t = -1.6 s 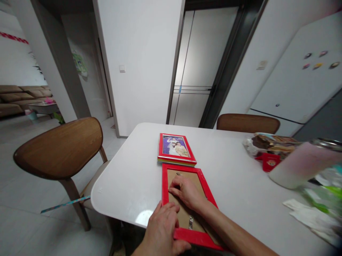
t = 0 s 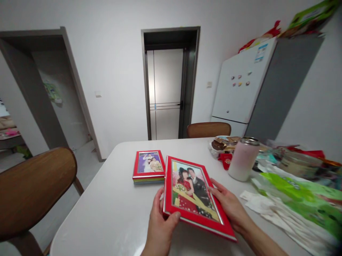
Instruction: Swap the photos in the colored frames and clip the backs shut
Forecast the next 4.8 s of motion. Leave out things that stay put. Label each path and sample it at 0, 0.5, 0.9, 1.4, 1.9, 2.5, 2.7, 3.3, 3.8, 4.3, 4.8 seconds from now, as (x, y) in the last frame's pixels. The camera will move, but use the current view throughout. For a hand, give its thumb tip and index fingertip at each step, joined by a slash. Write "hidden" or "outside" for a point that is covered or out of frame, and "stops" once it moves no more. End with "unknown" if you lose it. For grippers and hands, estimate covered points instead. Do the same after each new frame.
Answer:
red frame with couple photo: (193, 194) (206, 190) (208, 192) stops
red picture frame: (149, 164) (149, 164) (149, 164) (141, 186) (152, 238) (154, 236) (153, 234) (149, 234) stops
brown backing board with stand: hidden hidden hidden hidden (146, 240) (150, 233) (150, 230) (144, 232) stops
purple wedding photo with paper insert: (149, 163) (149, 163) (149, 163) (142, 184) hidden hidden hidden hidden hidden hidden hidden
left hand: (181, 210)/(166, 189) (198, 213)/(193, 195) (149, 186)/(147, 183) (135, 197)/(133, 187) outside/(178, 243) (135, 239)/(133, 212) (135, 239)/(133, 211) (134, 238)/(132, 210) (135, 235)/(132, 208) (134, 235)/(131, 209) (132, 228)/(130, 207)
right hand: (206, 187)/(209, 179) (217, 182)/(215, 179) (167, 179)/(165, 170) (146, 211)/(144, 198) (170, 209)/(168, 193) (170, 219)/(165, 206) (168, 214)/(163, 210) (134, 218)/(134, 224) (146, 204)/(142, 201) (152, 253)/(148, 252) (153, 237)/(147, 219)

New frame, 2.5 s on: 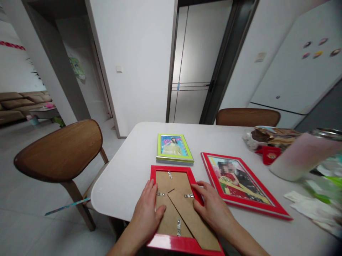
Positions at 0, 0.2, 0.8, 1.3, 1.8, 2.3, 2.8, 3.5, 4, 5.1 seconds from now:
red picture frame: (179, 208) (178, 206) (175, 206) (175, 205) (174, 204) (175, 204) (176, 221) (176, 221) (178, 205) (182, 198)
brown backing board with stand: (178, 206) (178, 203) (173, 203) (173, 203) (173, 200) (173, 202) (164, 192) (125, 193) (120, 190) (120, 190)
purple wedding photo with paper insert: hidden hidden hidden hidden hidden hidden (182, 237) (182, 237) (179, 200) (149, 193)
left hand: (161, 206)/(158, 184) (160, 206)/(157, 183) (159, 205)/(156, 182) (160, 203)/(156, 181) (159, 203)/(156, 181) (158, 197)/(155, 179) (152, 183)/(149, 172) (124, 188)/(121, 174) (194, 250)/(184, 208) (131, 211)/(129, 193)
right hand: (196, 198)/(190, 185) (193, 192)/(187, 188) (159, 189)/(158, 194) (170, 180)/(165, 176) (178, 221)/(173, 219) (179, 208)/(172, 192) (178, 192)/(174, 180) (195, 189)/(190, 181) (199, 194)/(197, 178) (200, 189)/(198, 181)

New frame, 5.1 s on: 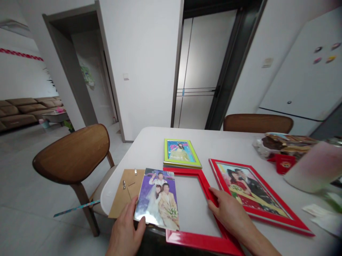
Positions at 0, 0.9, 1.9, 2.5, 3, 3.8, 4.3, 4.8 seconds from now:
brown backing board with stand: (127, 191) (127, 191) (127, 191) (127, 191) (133, 193) (195, 201) (195, 201) (192, 198)
purple wedding photo with paper insert: (159, 198) (173, 179) (196, 200) (192, 202) (193, 202) hidden hidden hidden
left hand: (141, 215)/(139, 197) (167, 202)/(170, 180) (182, 233)/(182, 209) (182, 234)/(183, 212) (122, 219)/(126, 197) (197, 236)/(192, 210) outside/(189, 221) outside/(189, 228)
right hand: (211, 197)/(208, 188) (180, 175)/(175, 167) (206, 191)/(196, 178) (201, 188)/(201, 183) (140, 221)/(139, 199) (217, 232)/(209, 213) (208, 198)/(202, 193) (204, 228)/(192, 218)

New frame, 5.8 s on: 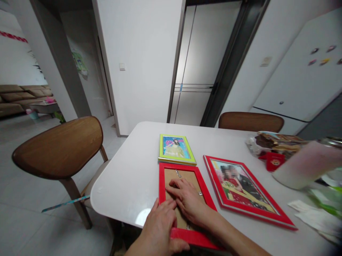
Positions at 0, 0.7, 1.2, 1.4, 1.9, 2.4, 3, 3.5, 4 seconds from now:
red picture frame: (185, 201) (184, 198) (226, 182) (244, 177) (244, 181) stops
lime green picture frame: (176, 149) (176, 149) (176, 149) (176, 149) (176, 149) (176, 147) (192, 157) (181, 203) (180, 203)
brown backing board with stand: (185, 200) (185, 199) (206, 182) hidden hidden hidden hidden hidden hidden
light brown backing board with stand: hidden hidden hidden hidden hidden hidden hidden (188, 202) (181, 201)
blue portrait photo with white paper: (176, 148) (176, 148) (176, 148) (176, 148) (176, 148) (178, 146) (193, 152) hidden hidden
left hand: outside/(180, 227) (187, 236)/(179, 217) (238, 216)/(201, 173) (237, 191)/(216, 165) (227, 185)/(219, 171) (186, 166)/(180, 159) (211, 188)/(199, 171) (164, 197)/(156, 180) (160, 206)/(153, 183)
right hand: (175, 193)/(167, 191) (196, 168)/(192, 168) (237, 186)/(224, 176) (265, 175)/(254, 163) (261, 170)/(259, 169) (203, 173)/(206, 167) (214, 169)/(220, 151) (164, 229)/(156, 215) (195, 203)/(187, 191)

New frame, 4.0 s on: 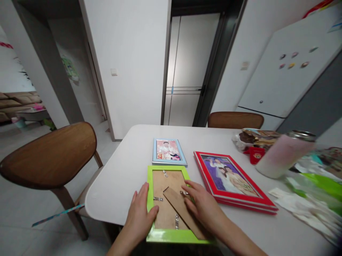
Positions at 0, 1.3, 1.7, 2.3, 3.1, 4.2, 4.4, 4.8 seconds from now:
light brown backing board with stand: (173, 199) (173, 199) (174, 199) (172, 197) (120, 196) (112, 197) stops
blue portrait photo with white paper: hidden hidden hidden hidden (174, 198) (143, 191) (144, 193) (148, 191)
left hand: (154, 206)/(148, 185) (154, 205)/(150, 184) (154, 204)/(150, 183) (154, 204)/(149, 183) (109, 191)/(108, 193) (131, 203)/(125, 187) (133, 209)/(126, 193) (137, 200)/(127, 185)
right hand: (186, 200)/(179, 189) (166, 174)/(164, 174) (175, 205)/(164, 200) (177, 207)/(171, 192) (194, 197)/(192, 181) (193, 191)/(190, 179) (192, 192)/(187, 181) (162, 193)/(160, 182)

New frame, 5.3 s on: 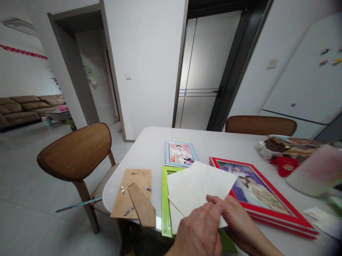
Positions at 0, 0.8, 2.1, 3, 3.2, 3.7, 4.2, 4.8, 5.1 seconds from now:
light brown backing board with stand: (134, 193) (134, 193) (136, 193) (194, 199) (195, 199) (193, 199) (193, 198) (188, 199) (187, 201)
blue portrait photo with white paper: (197, 192) (192, 200) (191, 201) hidden hidden hidden hidden hidden hidden
left hand: (217, 238)/(224, 207) (188, 233)/(180, 201) (123, 216)/(124, 199) (183, 226)/(184, 213) (194, 247)/(185, 215) (187, 253)/(182, 226) (188, 252)/(181, 226) (189, 254)/(182, 220) (189, 255)/(182, 221)
right hand: (207, 193)/(199, 184) (199, 196)/(195, 184) (139, 224)/(138, 202) (209, 231)/(201, 212) (208, 214)/(201, 201) (205, 194)/(200, 195) (202, 192)/(197, 191) (181, 171)/(182, 173) (177, 185)/(175, 188)

